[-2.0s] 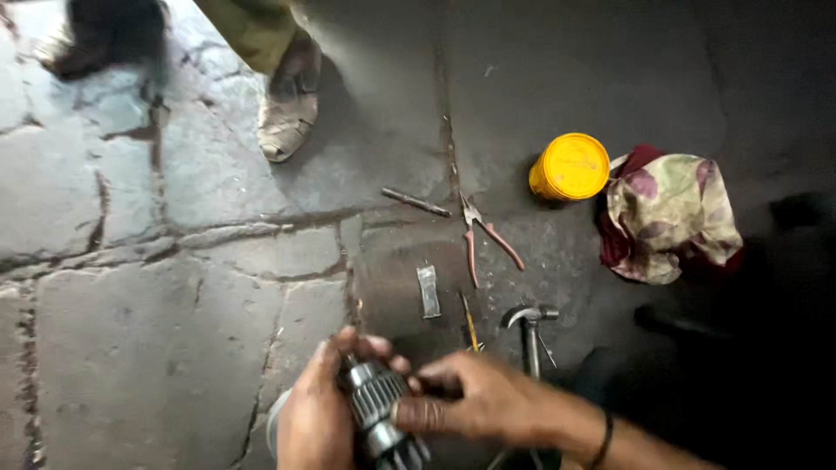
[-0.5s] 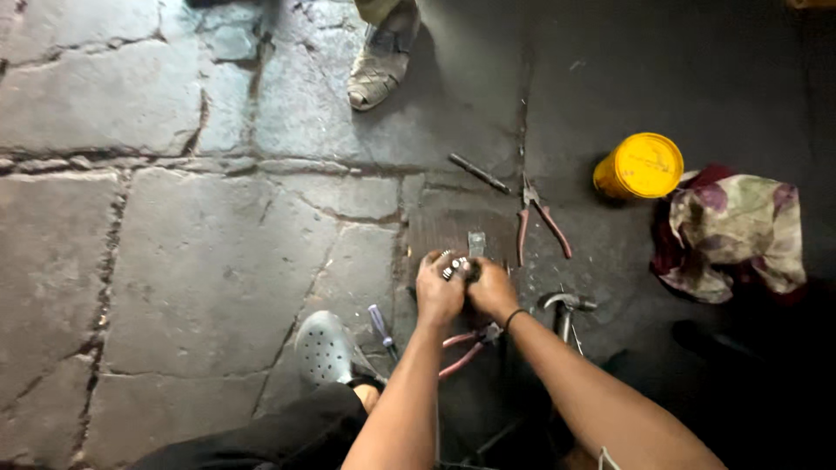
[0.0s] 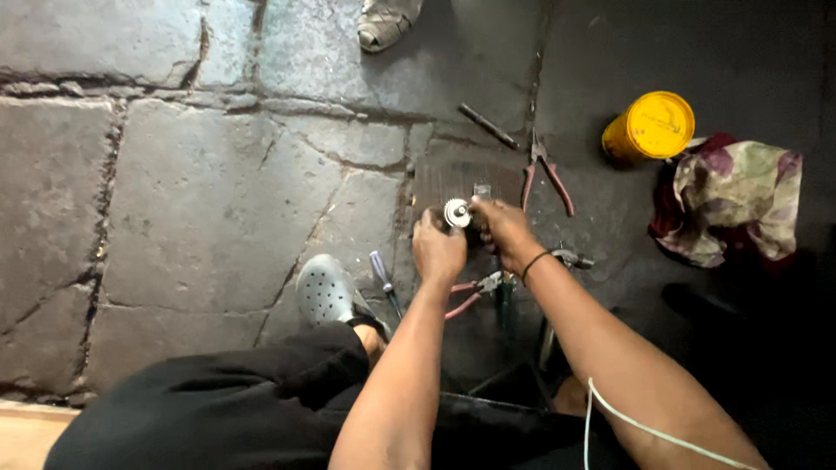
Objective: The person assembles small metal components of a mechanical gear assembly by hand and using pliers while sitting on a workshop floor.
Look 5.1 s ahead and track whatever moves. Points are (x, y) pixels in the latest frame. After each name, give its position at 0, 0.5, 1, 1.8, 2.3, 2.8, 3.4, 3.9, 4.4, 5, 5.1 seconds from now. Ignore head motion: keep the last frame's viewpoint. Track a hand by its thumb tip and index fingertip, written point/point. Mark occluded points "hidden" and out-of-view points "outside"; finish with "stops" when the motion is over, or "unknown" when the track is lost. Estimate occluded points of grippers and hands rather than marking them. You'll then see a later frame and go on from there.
small metal sleeve ring: hidden (492, 212) hidden hidden hidden (451, 219) (478, 201) (461, 209) stops
left hand: (456, 225)/(440, 209) (428, 218)/(428, 220) (435, 235)/(454, 245) (450, 227)/(460, 226) (437, 204)/(443, 203) (438, 199)/(454, 201) (440, 209)/(445, 211) (449, 224)/(448, 220) (460, 219)/(449, 207) stops
right hand: (478, 204)/(473, 208) (500, 215)/(485, 202) (467, 263)/(452, 254) (472, 259)/(448, 246) (497, 194)/(486, 187) (459, 235)/(452, 216) (480, 203)/(482, 204) (465, 209)/(470, 208) (463, 207)/(469, 211) (473, 202)/(468, 207) (473, 202)/(468, 206)

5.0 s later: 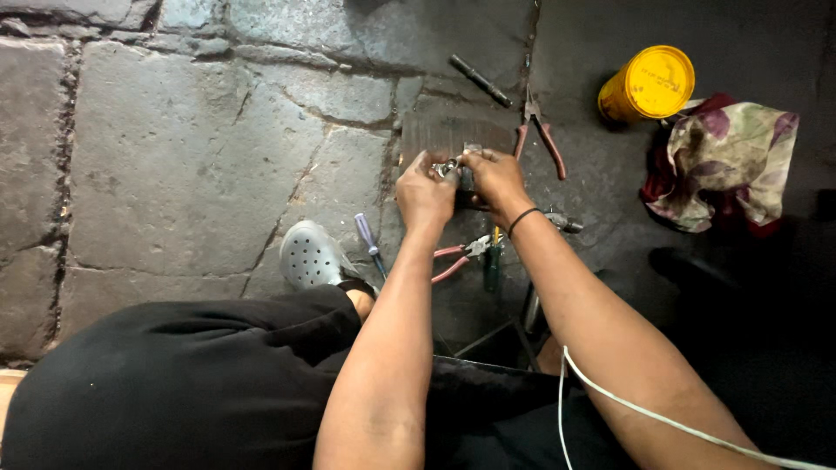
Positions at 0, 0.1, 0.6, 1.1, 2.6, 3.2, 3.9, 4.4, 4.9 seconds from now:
small metal sleeve ring: (452, 163) (451, 162) (425, 150) hidden (366, 57) (371, 55) (436, 83) (446, 84) (440, 98)
left hand: (455, 172)/(444, 159) (454, 171)/(442, 160) (414, 151)/(422, 156) (429, 160)/(421, 162) (372, 77)/(354, 79) (365, 48)/(368, 61) (414, 80)/(430, 96) (422, 89)/(439, 92) (419, 95)/(427, 108)
right hand: (466, 155)/(460, 161) (466, 156)/(460, 161) (469, 155)/(466, 160) (468, 157)/(466, 163) (495, 164)/(488, 159) (498, 132)/(492, 136) (442, 55)/(434, 70) (495, 47)/(496, 56) (441, 123)/(436, 89)

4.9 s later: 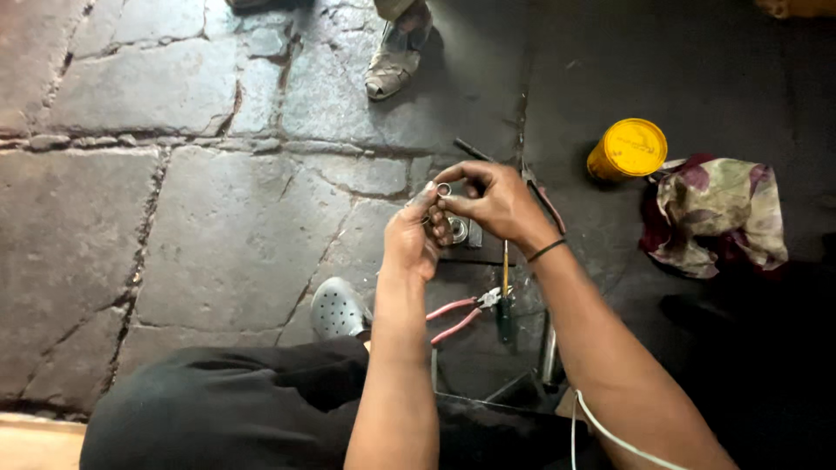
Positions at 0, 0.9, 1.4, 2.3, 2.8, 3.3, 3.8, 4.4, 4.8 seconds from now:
small metal sleeve ring: (444, 189) (457, 224) stops
left hand: (429, 188)/(436, 197) (425, 224)/(420, 225) (429, 219)/(420, 226) (430, 223)/(421, 228) (431, 224)/(422, 230) stops
right hand: (444, 206)/(440, 183) (458, 231)/(460, 214) (459, 234)/(465, 216) (473, 218)/(474, 217) (465, 225)/(466, 221) (465, 226)/(465, 221) (467, 227)/(464, 221) (462, 223)/(465, 220) (460, 226)/(464, 222)

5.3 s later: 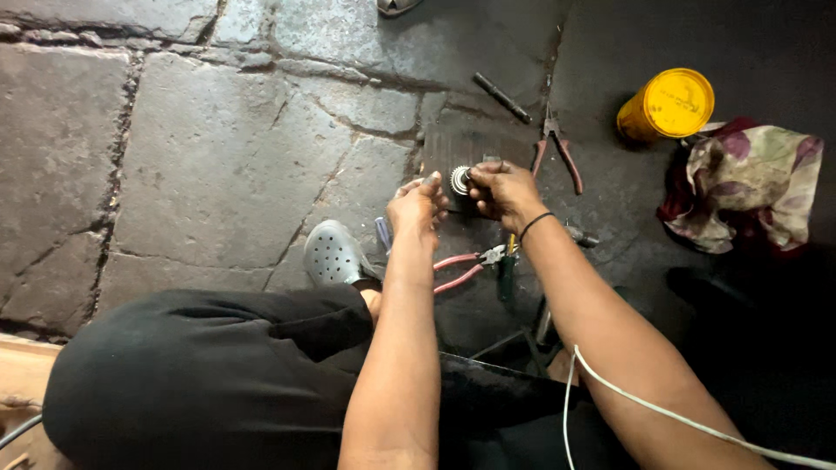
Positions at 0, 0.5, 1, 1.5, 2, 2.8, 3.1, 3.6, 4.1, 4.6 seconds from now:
left hand: (439, 176)/(424, 182) (438, 177)/(425, 184) (439, 176)/(426, 183) (438, 178)/(424, 185) (439, 178)/(425, 185) (437, 178)/(424, 183) (436, 179)/(428, 174) (433, 189)/(428, 181) (436, 190)/(430, 181) (443, 185)/(441, 186)
right hand: (475, 171)/(480, 170) (475, 161)/(477, 169) (470, 167)/(472, 169) (484, 156)/(481, 166) (473, 163)/(475, 167) (494, 154)/(486, 168) (511, 158)/(502, 171) (470, 171)/(475, 173) (485, 165)/(483, 171) (473, 170)/(476, 170)

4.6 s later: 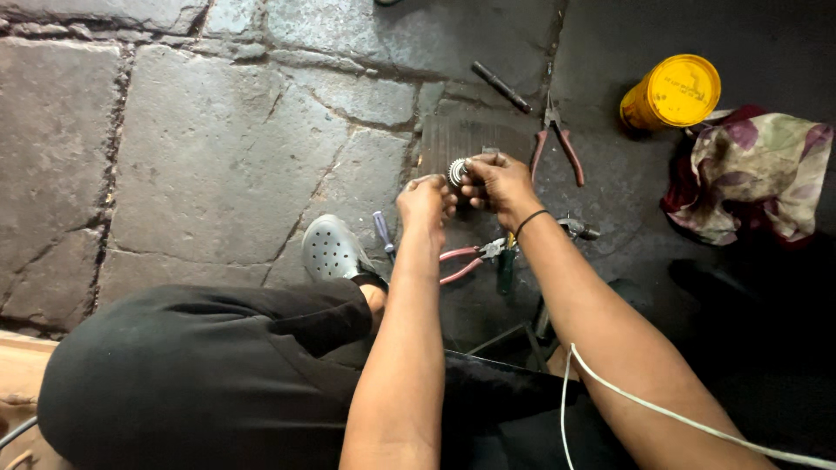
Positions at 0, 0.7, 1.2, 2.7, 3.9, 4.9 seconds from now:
left hand: (440, 178)/(438, 178) (434, 175)/(433, 182) (430, 176)/(431, 181) (457, 168)/(454, 175) (461, 164)/(452, 180) (459, 169)/(450, 173)

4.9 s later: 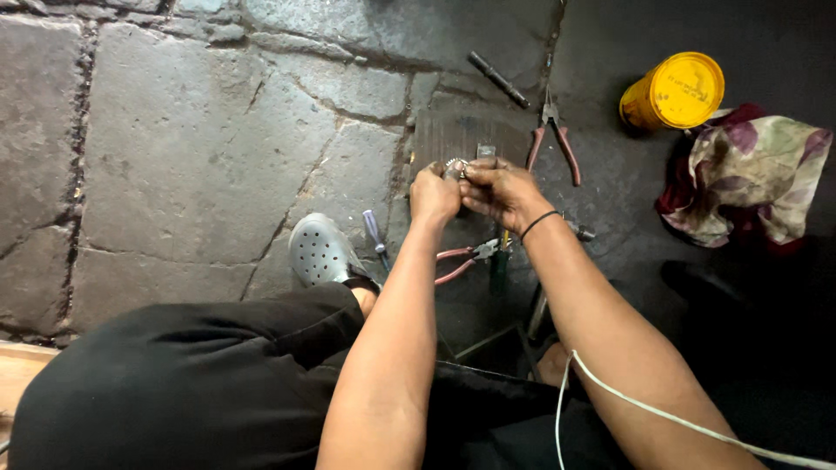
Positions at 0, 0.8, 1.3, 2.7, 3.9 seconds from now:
left hand: (455, 167)/(445, 170) (460, 164)/(449, 177) (438, 159)/(439, 146) (455, 157)/(443, 148) (460, 169)/(456, 154)
right hand: (472, 172)/(471, 167) (468, 170)/(474, 167) (468, 167)/(473, 165) (471, 162)/(478, 157) (496, 153)/(492, 156)

